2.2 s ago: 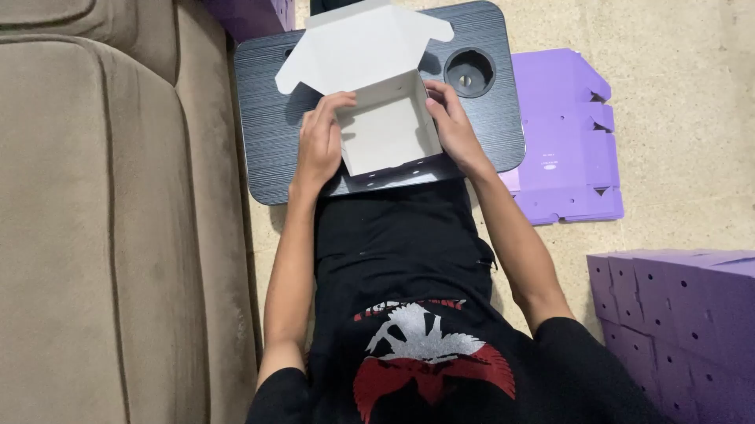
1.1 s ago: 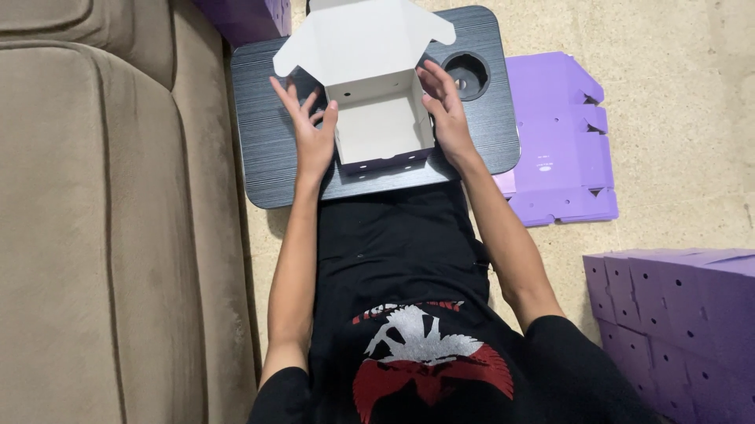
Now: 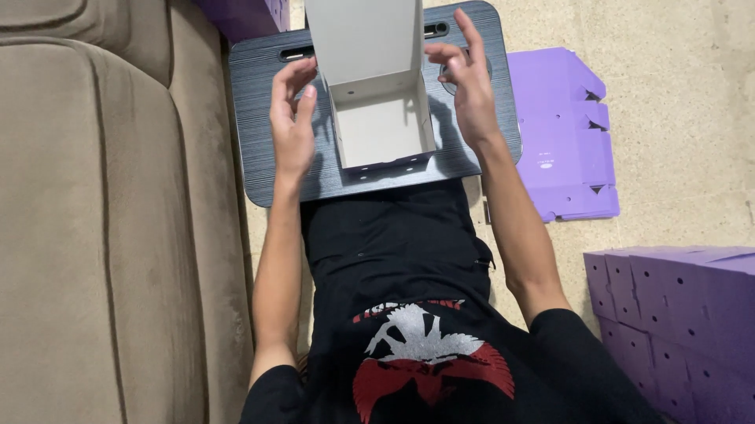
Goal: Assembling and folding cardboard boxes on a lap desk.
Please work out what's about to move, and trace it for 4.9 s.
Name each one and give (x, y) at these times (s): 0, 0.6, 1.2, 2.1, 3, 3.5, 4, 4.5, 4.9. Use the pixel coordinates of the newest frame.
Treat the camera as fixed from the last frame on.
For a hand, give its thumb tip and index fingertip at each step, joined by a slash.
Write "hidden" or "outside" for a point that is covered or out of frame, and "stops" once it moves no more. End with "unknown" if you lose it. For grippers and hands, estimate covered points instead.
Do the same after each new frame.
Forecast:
purple cardboard box with white interior: (377, 106) (381, 109) (386, 121) (379, 124) (383, 121) (386, 120) (399, 94) outside hidden
left hand: (311, 87)/(307, 63) (343, 105)/(313, 68) (340, 143)/(336, 116) (329, 157)/(343, 123) (349, 159)/(357, 141) (368, 169)/(325, 93) (388, 182)/(362, 82) (319, 84)/outside (265, 3)/outside
right hand: (452, 59)/(459, 15) (421, 87)/(428, 49) (423, 136)/(428, 94) (418, 153)/(418, 112) (427, 145)/(418, 125) (435, 133)/(429, 99) (481, 104)/(454, 68) (511, 52)/(463, 14) (410, 104)/(405, 84)

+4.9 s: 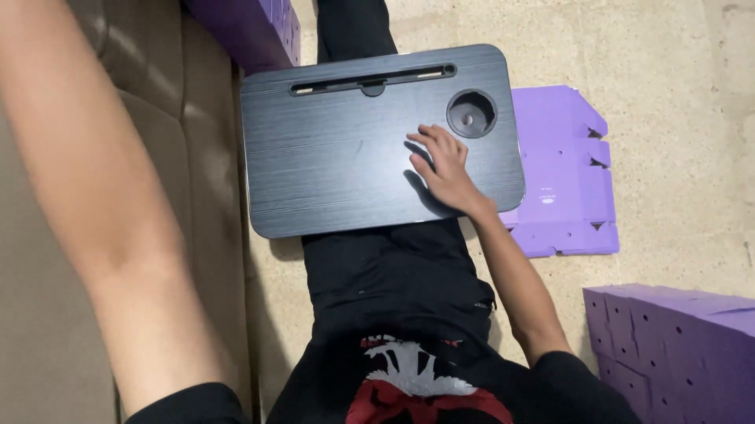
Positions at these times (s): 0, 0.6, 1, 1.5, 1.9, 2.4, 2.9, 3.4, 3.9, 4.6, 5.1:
flat purple and white box blank: (559, 171) (559, 171) (559, 171) (559, 171) (559, 171) (559, 171) (555, 175) (552, 165) (601, 87) (423, 165) (401, 211)
left hand: (278, 79)/outside (239, 105)/(151, 63) (210, 106)/(125, 76) unknown
right hand: (412, 158)/(408, 137) (409, 158)/(405, 142) (406, 161)/(404, 145) (404, 163)/(403, 146) (432, 152)/(426, 138) (530, 210)/(541, 196) (481, 249)/(522, 213) (569, 220)/(550, 212) (703, 141)/(655, 118) (535, 217)/(502, 212) (487, 300)/(473, 277)

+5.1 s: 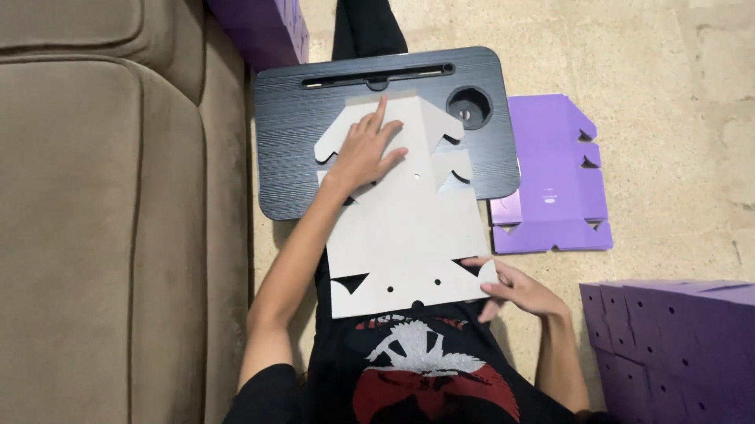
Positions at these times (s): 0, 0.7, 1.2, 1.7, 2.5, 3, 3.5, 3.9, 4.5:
left hand: (407, 150)/(400, 126) (395, 153)/(404, 133) (408, 161)/(396, 122) (408, 157)/(396, 120) (407, 155)/(397, 117) (395, 147)/(394, 117) stops
right hand: (484, 282)/(471, 262) (408, 128)/(404, 117) (410, 133)/(405, 124) (412, 132)/(407, 122) (410, 128)/(410, 120) (406, 125)/(406, 118) (405, 123)/(407, 113) (404, 124)/(397, 95) (404, 124)/(399, 110)

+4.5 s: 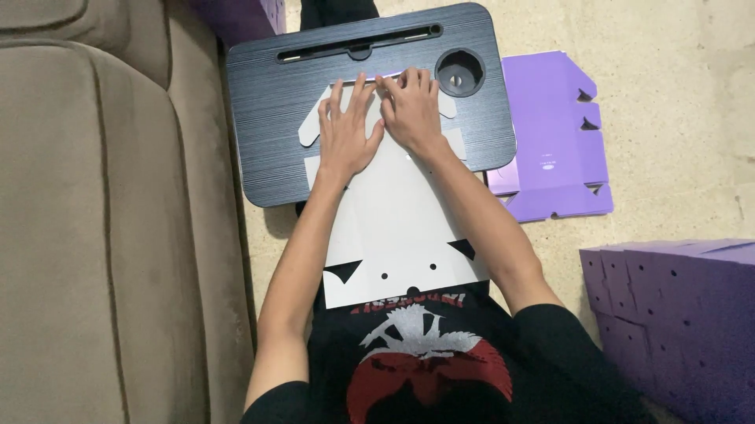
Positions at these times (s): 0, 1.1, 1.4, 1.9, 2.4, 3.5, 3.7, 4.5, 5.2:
left hand: (381, 121)/(374, 84) (384, 119)/(366, 80) (372, 113)/(365, 81) (370, 109)/(345, 81) (364, 112)/(347, 81) (366, 114)/(347, 83) (366, 116)/(349, 87) (373, 110)/(337, 84) (378, 120)/(376, 105)
right hand: (386, 96)/(380, 81) (382, 101)/(373, 78) (373, 95)/(378, 80) (397, 89)/(403, 84) (357, 101)/(349, 75) (392, 100)/(392, 76) stops

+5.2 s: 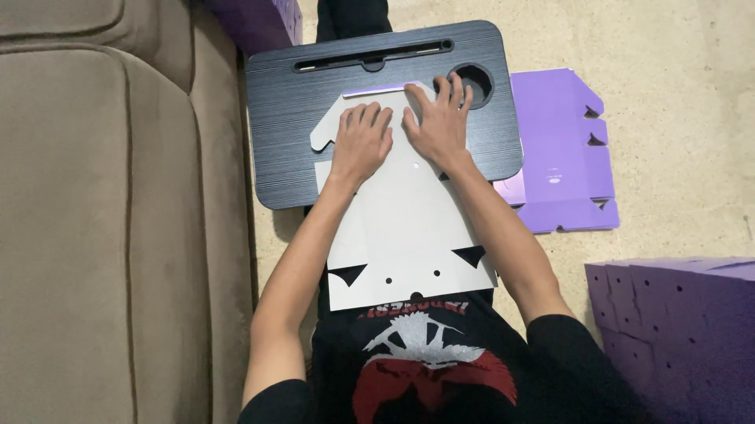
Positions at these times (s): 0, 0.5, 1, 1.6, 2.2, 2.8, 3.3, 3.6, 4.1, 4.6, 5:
left hand: (389, 129)/(388, 114) (389, 132)/(386, 109) (418, 123)/(387, 96) (396, 105)/(373, 80) (396, 121)/(401, 101) (393, 122)/(407, 105) (391, 120)/(404, 109) stops
right hand: (408, 110)/(408, 89) (442, 98)/(435, 87) (459, 95)/(448, 96) (422, 117)/(416, 108) (422, 109)/(425, 90) (416, 84)/(440, 72) (416, 81)/(439, 65) (416, 87)/(440, 58) (417, 118)/(424, 74) (419, 125)/(417, 84) (414, 136)/(418, 119)

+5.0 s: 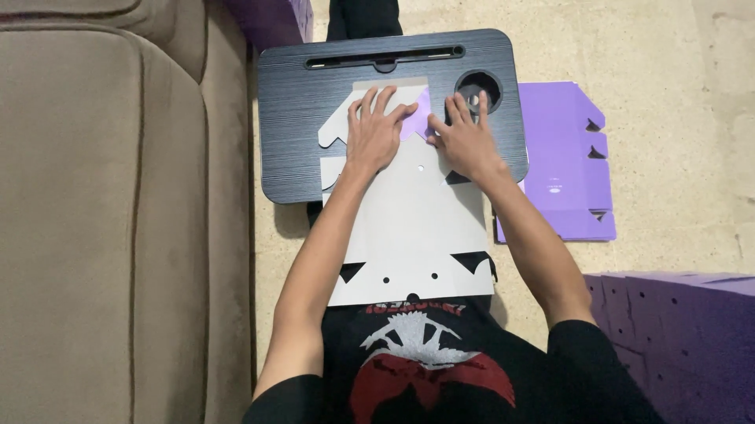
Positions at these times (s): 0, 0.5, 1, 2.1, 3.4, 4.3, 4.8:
left hand: (398, 122)/(410, 114) (398, 121)/(412, 112) (398, 120)/(411, 113) (400, 120)/(414, 111) (398, 120)/(412, 109) (394, 107)/(400, 95) (406, 120)/(399, 101)
right hand: (424, 137)/(429, 121) (419, 152)/(433, 141) (427, 156)/(432, 150) (426, 88)/(440, 53) (430, 148)/(433, 92) (423, 129)/(418, 120) (408, 137)/(418, 114)

